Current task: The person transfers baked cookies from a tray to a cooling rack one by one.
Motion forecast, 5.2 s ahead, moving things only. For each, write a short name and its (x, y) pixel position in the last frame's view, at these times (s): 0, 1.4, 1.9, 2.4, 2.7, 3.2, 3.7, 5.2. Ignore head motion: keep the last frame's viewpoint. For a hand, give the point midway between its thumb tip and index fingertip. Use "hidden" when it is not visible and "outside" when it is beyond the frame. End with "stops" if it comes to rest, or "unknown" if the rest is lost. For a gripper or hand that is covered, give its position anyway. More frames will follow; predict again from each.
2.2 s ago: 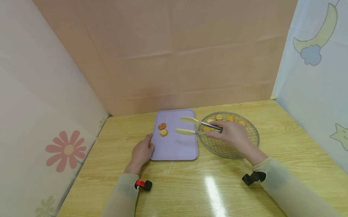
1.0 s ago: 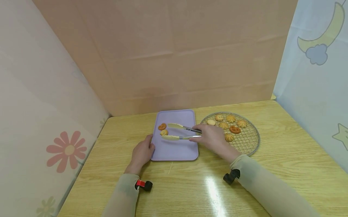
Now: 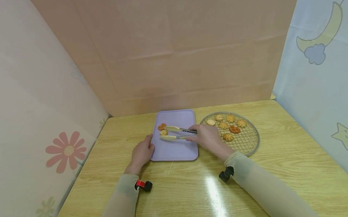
metal tongs with cream tips: (179, 134) (181, 132) (192, 130) (207, 129) (218, 130) (227, 132) (231, 138) (233, 142)
round pale cookie with dark dots: (164, 133) (164, 131) (173, 128) (188, 126) (197, 125) (204, 128) (208, 134) (210, 140)
right hand: (190, 137) (193, 135) (204, 135) (221, 134) (233, 135) (242, 137) (247, 142) (248, 146)

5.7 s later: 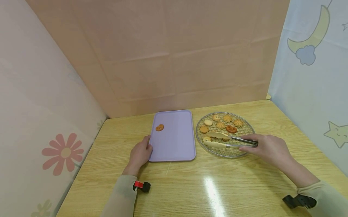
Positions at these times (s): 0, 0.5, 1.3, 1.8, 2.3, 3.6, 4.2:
metal tongs with cream tips: (230, 142) (226, 136) (196, 126) (187, 127) (179, 128) (173, 128) (173, 128)
right hand: (245, 146) (240, 140) (209, 130) (197, 130) (188, 130) (182, 130) (182, 130)

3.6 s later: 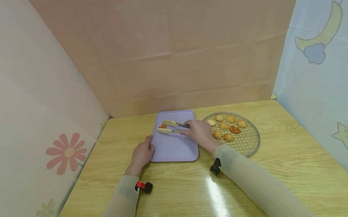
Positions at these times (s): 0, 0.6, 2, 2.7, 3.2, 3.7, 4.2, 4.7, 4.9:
metal tongs with cream tips: (175, 128) (175, 128) (176, 128) (178, 126) (186, 124) (197, 124) (210, 126) (229, 128) (235, 129)
brown pretzel-shaped cookie: (163, 127) (163, 126) (167, 124) (170, 122) (176, 119) (186, 119) (199, 119) (217, 120) (222, 121)
right hand: (184, 131) (185, 131) (185, 131) (187, 129) (195, 127) (207, 129) (222, 130) (242, 132) (248, 134)

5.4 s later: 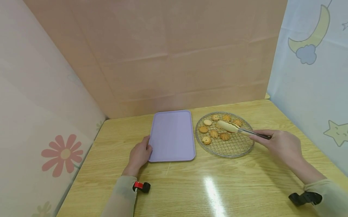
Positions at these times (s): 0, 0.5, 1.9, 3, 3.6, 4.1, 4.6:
metal tongs with cream tips: (242, 131) (254, 135) (258, 140) (260, 133) (246, 125) (249, 120) (264, 119)
brown pretzel-shaped cookie: (228, 123) (238, 128) (240, 133) (240, 137) stops
right hand: (257, 136) (270, 141) (276, 144) (279, 139) (260, 130) (262, 125) (278, 123)

